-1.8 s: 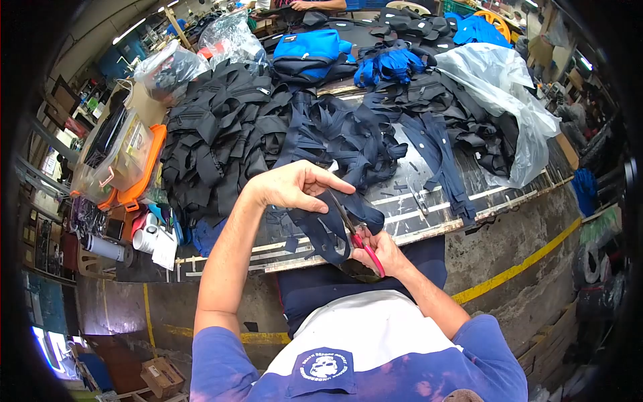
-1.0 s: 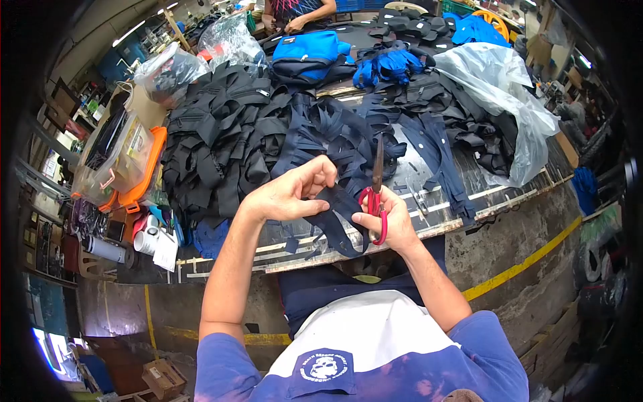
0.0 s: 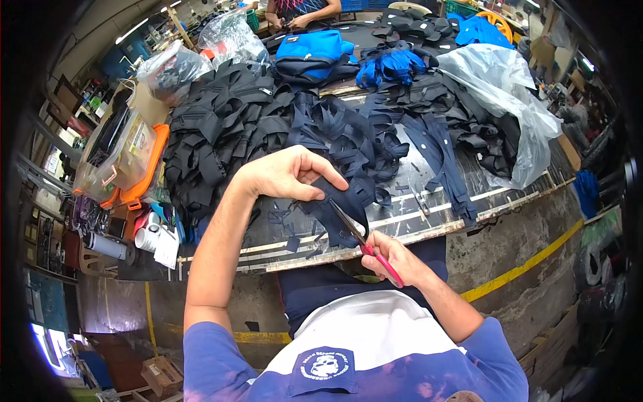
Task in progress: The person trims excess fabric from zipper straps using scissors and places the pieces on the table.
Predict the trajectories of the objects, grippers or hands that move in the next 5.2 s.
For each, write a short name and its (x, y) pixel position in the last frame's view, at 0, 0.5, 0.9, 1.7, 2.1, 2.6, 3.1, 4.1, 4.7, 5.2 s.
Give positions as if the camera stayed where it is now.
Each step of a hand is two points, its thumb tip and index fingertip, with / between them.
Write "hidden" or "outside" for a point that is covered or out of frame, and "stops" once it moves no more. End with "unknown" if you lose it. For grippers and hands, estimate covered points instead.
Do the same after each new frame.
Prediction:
red-handled scissors: (364, 243) (364, 240) (363, 240) (365, 240) (365, 238) (380, 185) (385, 173) (390, 173) (394, 170) (375, 213)
navy zipper strap: (340, 211) (339, 212) (340, 215) (342, 217) (343, 215) (350, 210) (360, 208) (363, 215) (360, 207) (357, 202)
left hand: (320, 200)/(342, 189) (322, 201)/(347, 189) (327, 206)/(351, 195) (335, 211)/(362, 202) (333, 208)/(365, 194) (352, 189)/(382, 148) (349, 183)/(349, 179) (359, 181)/(364, 181) (345, 167)/(349, 175) (354, 165)/(355, 171)
right hand: (359, 258)/(367, 256) (357, 253)/(366, 251) (355, 252)/(363, 248) (355, 254)/(362, 243) (356, 256)/(367, 246) (352, 209)/(368, 191) (359, 194)/(375, 181) (368, 199)/(370, 190) (364, 195)/(378, 183) (362, 226)/(370, 216)

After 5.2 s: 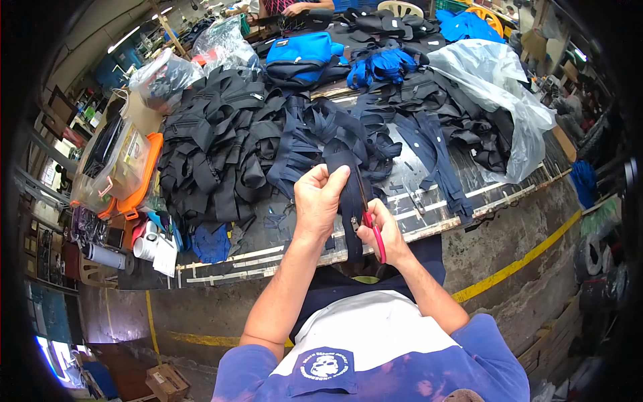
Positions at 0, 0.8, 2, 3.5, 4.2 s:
red-handled scissors: (368, 214) (368, 215) (375, 207) (393, 206) (394, 205)
navy zipper strap: (350, 204) (350, 206) (354, 206) (369, 189) hidden
left hand: (345, 167)/(346, 174) (347, 170)/(347, 177) (355, 186)/(356, 190) (354, 182)/(350, 180) (287, 108)/(294, 105)
right hand: (356, 228)/(364, 217) (357, 228)/(364, 223) (363, 220)/(371, 220) (404, 186)/(413, 174) (391, 216)/(401, 205)

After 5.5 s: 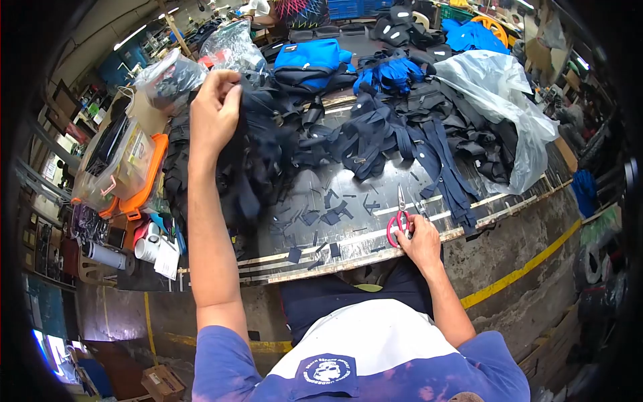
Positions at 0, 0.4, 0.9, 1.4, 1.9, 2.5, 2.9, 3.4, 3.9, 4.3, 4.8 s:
red-handled scissors: (402, 213) (401, 214) (401, 215) (402, 215) (400, 215) (394, 214) (372, 240) (359, 250) (349, 255) (348, 249) (349, 248)
bunch of navy zipper straps: (266, 141) (322, 129) (284, 133) (322, 157) (324, 153) (315, 174) (311, 178) (317, 170) (313, 166) stops
navy zipper strap: hidden hidden hidden hidden hidden hidden hidden (308, 231) (322, 228) (326, 229) (328, 231)
left hand: (237, 85)/(236, 76) (281, 89)/(278, 68) (264, 82)/(239, 61) (297, 134)/(302, 130) (348, 187)/(336, 180) (284, 151)/(282, 157) (284, 187)/(286, 187) (300, 218)/(312, 212) (303, 220)/(320, 205) (312, 226)/(328, 210) (320, 229)/(336, 212)
right hand: (399, 232)/(411, 219) (401, 233)/(411, 221) (401, 232)/(411, 220) (399, 234)/(414, 225) (401, 232)/(414, 232) (383, 239)/(389, 230) (365, 255)/(371, 255) (356, 265)/(361, 267) (346, 269)/(354, 270) (344, 264)/(352, 266) (341, 262)/(351, 262)

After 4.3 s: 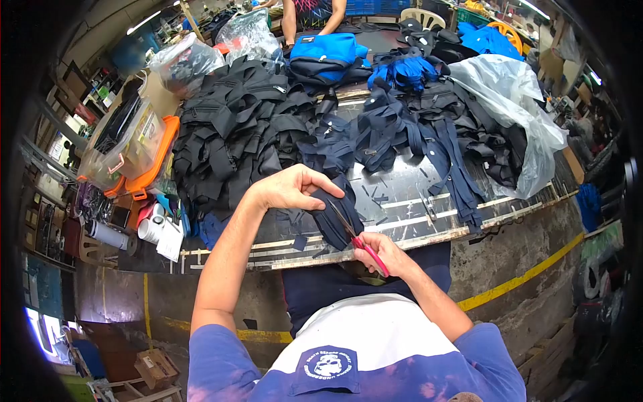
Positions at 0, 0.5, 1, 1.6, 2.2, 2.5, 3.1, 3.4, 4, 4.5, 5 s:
red-handled scissors: (356, 238) (357, 237) (358, 237) (385, 200) (393, 182) (394, 198) (368, 231) (366, 230) (368, 231) (385, 207) (384, 184)
navy zipper strap: (336, 215) (338, 217) (341, 221) (354, 208) (355, 208) (348, 201) (348, 199) (347, 200) (349, 207) (352, 207) (354, 197)
left hand: (322, 211)/(338, 197) (330, 215)/(346, 200) (331, 218)/(352, 203) (343, 208)/(362, 166) (341, 200)/(357, 189) (327, 196)/(347, 184) (331, 196)/(353, 182) (335, 202)/(359, 187) (341, 211)/(368, 197) (349, 201)/(378, 155) (349, 171)/(352, 168)
right hand: (351, 252)/(358, 255) (348, 250)/(358, 252) (349, 251)/(361, 254) (359, 217)/(370, 208) (366, 204)/(378, 194) (382, 216)/(391, 208) (360, 243)/(371, 250) (359, 243)/(367, 249) (359, 245)/(371, 250) (357, 222)/(371, 217) (361, 198)/(373, 194)

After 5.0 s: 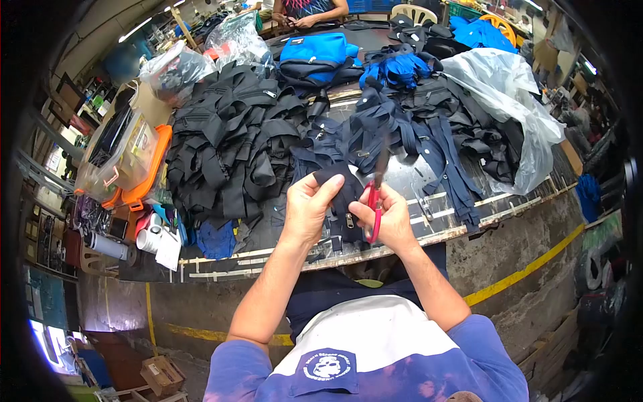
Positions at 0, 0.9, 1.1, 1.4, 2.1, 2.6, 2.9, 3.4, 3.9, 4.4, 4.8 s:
red-handled scissors: (376, 189) (366, 219) (366, 220) (367, 217) (384, 194) (376, 176) (379, 184) (365, 212) stops
left hand: (339, 178)/(342, 175) (346, 173)/(348, 174) (345, 174)/(346, 176) (351, 179)/(351, 181) (343, 180)/(345, 183) (338, 197)/(347, 183) (334, 179)/(331, 180) (334, 157)/(328, 167) (335, 163)/(330, 171) (341, 166)/(337, 174) (341, 168)/(342, 168)
right hand: (353, 205)/(365, 200) (349, 229)/(365, 232) (350, 230)/(365, 234) (352, 227)/(364, 231) (355, 211)/(364, 206) (355, 211)/(350, 195) (351, 209)/(360, 203) (348, 233)/(349, 220) (349, 232)/(353, 221) (351, 228)/(354, 217) (351, 226)/(356, 221)

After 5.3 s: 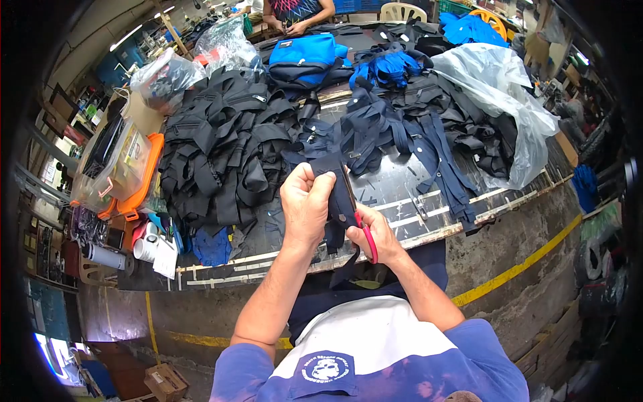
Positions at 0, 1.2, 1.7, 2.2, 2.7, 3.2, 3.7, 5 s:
red-handled scissors: (358, 214) (360, 212) (382, 212) stops
bunch of navy zipper straps: (311, 142) (311, 142) (311, 142) (311, 142) (311, 142) (321, 181) (316, 182) (315, 184)
navy zipper strap: (339, 209) (345, 214) (308, 210) (402, 203) (456, 184) (454, 178) (456, 161) (453, 167)
left hand: (328, 173)/(331, 173) (340, 192)/(343, 191) (289, 185)/(279, 166) (369, 234)/(363, 194) (281, 208)/(271, 194) (288, 212)/(279, 206) (285, 210)/(282, 215) (278, 210)/(288, 199)
right hand: (344, 229)/(350, 229) (348, 226)/(353, 231) (387, 222)/(404, 218) (415, 173)/(423, 190) (475, 149)/(467, 158) (434, 163)/(443, 177) (465, 68)/(461, 79) (470, 151)/(463, 158)

